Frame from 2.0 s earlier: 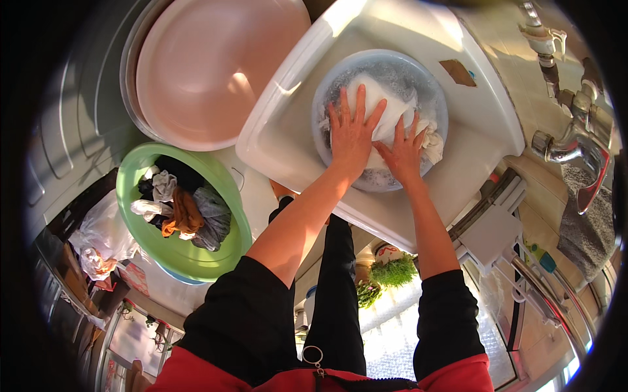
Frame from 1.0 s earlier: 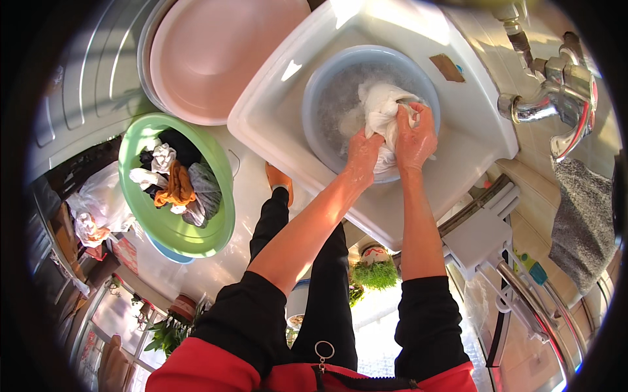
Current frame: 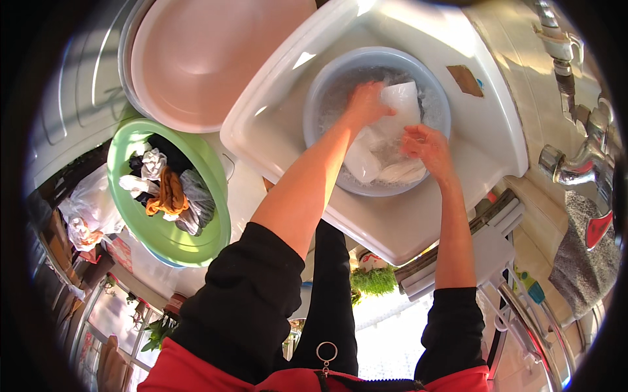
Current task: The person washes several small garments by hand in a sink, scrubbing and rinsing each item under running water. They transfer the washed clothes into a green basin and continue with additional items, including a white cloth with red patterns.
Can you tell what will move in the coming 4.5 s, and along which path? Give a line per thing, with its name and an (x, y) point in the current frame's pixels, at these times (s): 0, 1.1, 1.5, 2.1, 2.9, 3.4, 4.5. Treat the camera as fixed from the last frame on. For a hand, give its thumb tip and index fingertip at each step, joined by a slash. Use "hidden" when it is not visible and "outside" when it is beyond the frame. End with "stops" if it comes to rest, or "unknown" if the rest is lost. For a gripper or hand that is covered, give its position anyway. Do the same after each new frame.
white sun hat with cloth flap: (389, 132) outside (410, 178) (493, 307) (408, 155) (385, 116) (383, 123)

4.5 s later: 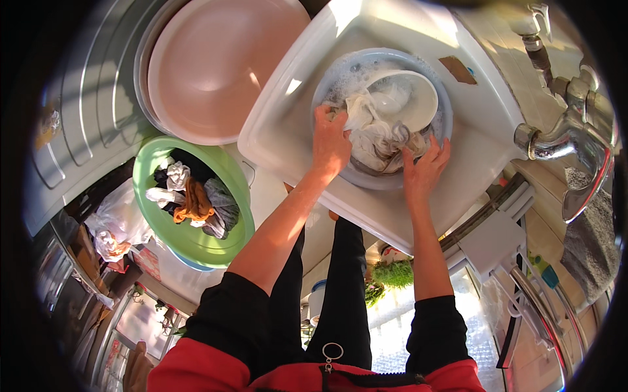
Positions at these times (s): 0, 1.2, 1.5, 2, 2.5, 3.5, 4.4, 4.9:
white sun hat with cloth flap: (388, 120) (438, 226) (405, 142) (387, 121) (395, 135) (432, 167) (423, 169) (403, 187)
left hand: (350, 129)/(346, 115) (383, 149)/(378, 126) (361, 150)/(369, 124) (371, 143)/(368, 131) (367, 135)/(358, 136) (458, 222)/(452, 184) (455, 227)/(442, 189) (431, 210)/(429, 178)
right hand: (403, 148)/(423, 137) (478, 299)/(500, 260) (446, 171)/(464, 150) (394, 141)/(392, 126) (439, 173)/(455, 144) (443, 177)/(446, 158) (450, 170)/(449, 150) (491, 205)/(463, 169)

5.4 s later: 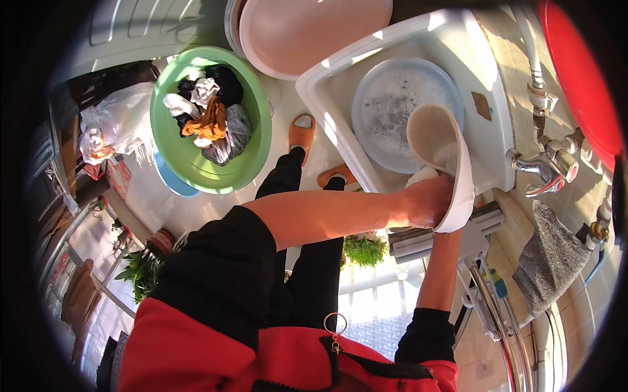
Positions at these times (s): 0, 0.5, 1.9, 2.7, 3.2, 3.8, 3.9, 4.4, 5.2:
white sun hat with cloth flap: (444, 165) (440, 158) (223, 95) (249, 114) stops
pale blue wash basin: (406, 115) (406, 115) (406, 115) (412, 108) (408, 120) (376, 133) (371, 129) (392, 135) (405, 132)
chrome lever faucet: (545, 171) (545, 171) (545, 171) (545, 171) (545, 171) (536, 141) (534, 137) (524, 125) (512, 112)
left hand: (450, 218)/(457, 210) (437, 212)/(455, 203) (249, 138)/(243, 117) (291, 130)/(298, 123) (400, 116)/(426, 111) (514, 190)/(532, 203) (512, 182)/(531, 197) (514, 187)/(533, 187) (493, 187)/(522, 180)
right hand: (470, 184)/(460, 167) (470, 170)/(458, 159) (315, 132)/(317, 120) (420, 153)/(429, 155) (415, 175)/(414, 173) (381, 171)/(382, 175) (387, 176)/(388, 179) (404, 188)/(408, 181) (405, 186)/(415, 178)

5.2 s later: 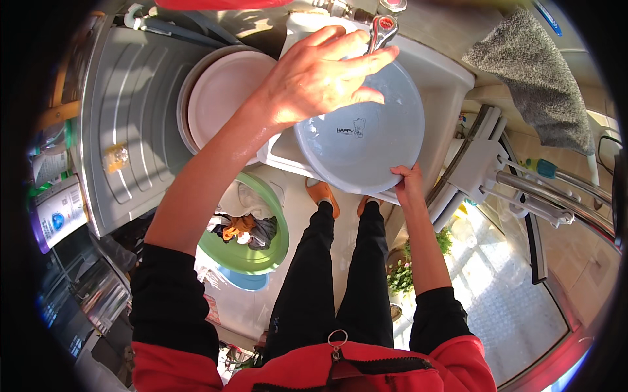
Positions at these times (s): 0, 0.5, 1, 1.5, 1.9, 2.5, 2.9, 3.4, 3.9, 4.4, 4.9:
pale blue wash basin: (359, 127) (366, 120) (339, 117) (351, 121) (355, 116) (360, 122) (368, 119) (358, 129) (326, 127) stops
chrome lever faucet: (381, 32) (399, 44) (399, 44) (384, 56) (381, 52) (406, 37) (384, 32) stops
metal drain plug: hidden hidden hidden hidden hidden hidden hidden (337, 118) (337, 118) (366, 109) (354, 115)
left hand: (376, 96)/(386, 65) (263, 161)/(261, 150) (248, 161)/(249, 146) (379, 49)/(406, 30) (377, 41)/(393, 27) (386, 49)/(402, 28) (316, 138)/(302, 130) (367, 158)/(336, 125) (357, 160)/(319, 123) stops
right hand: (392, 164)/(399, 152) (415, 154)/(434, 132) (380, 145)/(368, 153) (394, 147)/(402, 129) (394, 142)/(413, 133) (389, 154)/(397, 147) (403, 153)/(409, 153) (443, 174)/(436, 171) (383, 144)/(385, 131) (369, 116)/(373, 101) (361, 133)/(365, 114)

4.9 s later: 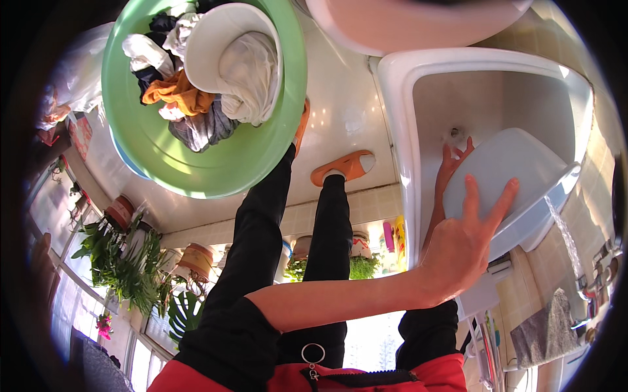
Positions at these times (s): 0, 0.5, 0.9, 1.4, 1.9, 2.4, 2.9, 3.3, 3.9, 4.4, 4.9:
pale blue wash basin: (510, 191) (508, 203) (469, 152) (478, 158) stops
dark navy garment: (146, 78) (146, 78) (146, 78) (146, 78) (146, 78) (142, 75) (164, 133) (152, 139) stops
long white garment: hidden hidden hidden hidden (169, 52) (169, 52) (169, 52) (185, 59) (156, 106) (202, 92) (153, 161)
white cloth with red patterns: (145, 53) (145, 53) (145, 53) (145, 53) (145, 53) (137, 53) (153, 168) (142, 149) stops
left hand: (473, 239)/(509, 182) (447, 200)/(471, 142) (428, 129)/(442, 92) (411, 169)/(428, 145) (203, 102)/(184, 89) (178, 66)/(170, 61) (195, 152)/(187, 120) (186, 49)/(179, 49) (195, 183)/(180, 163) (206, 70)/(186, 43) (165, 193)/(157, 186)
right hand: (441, 153)/(462, 145) (464, 208)/(457, 194) (460, 203)/(464, 196) (458, 201)/(472, 199) (441, 207)/(450, 206) (445, 215)/(444, 207) stops

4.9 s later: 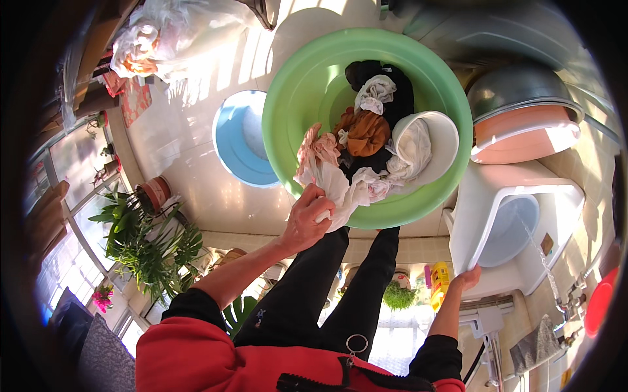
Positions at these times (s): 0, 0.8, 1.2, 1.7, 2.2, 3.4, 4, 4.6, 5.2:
long white garment: (332, 186) (374, 114) (376, 88) stops
small grey-white cloth: (375, 93) (391, 81) (400, 78) (400, 78) (400, 78) hidden hidden hidden hidden
white cloth with red patterns: (373, 185) (373, 185) (386, 189) (339, 166) (347, 161) stops
white cloth with red patterns: hidden hidden hidden (383, 185) (378, 179) (521, 241) (521, 241) (503, 232) (511, 251)
left hand: (328, 214)/(330, 208) (388, 96)/(378, 76) (371, 193)/(379, 178) (315, 178)/(317, 161) (369, 177)/(369, 171) (485, 223)/(491, 222) (481, 227)/(486, 227) (493, 217)/(490, 206) (500, 225)/(495, 233)
right hand: (478, 266)/(476, 262) (479, 265)/(476, 260) (478, 265)/(475, 259) (475, 262)/(470, 256) (470, 258)/(467, 254) (488, 242)/(485, 239) (471, 250)/(466, 252) (475, 210)/(481, 205) (505, 221)/(501, 223)

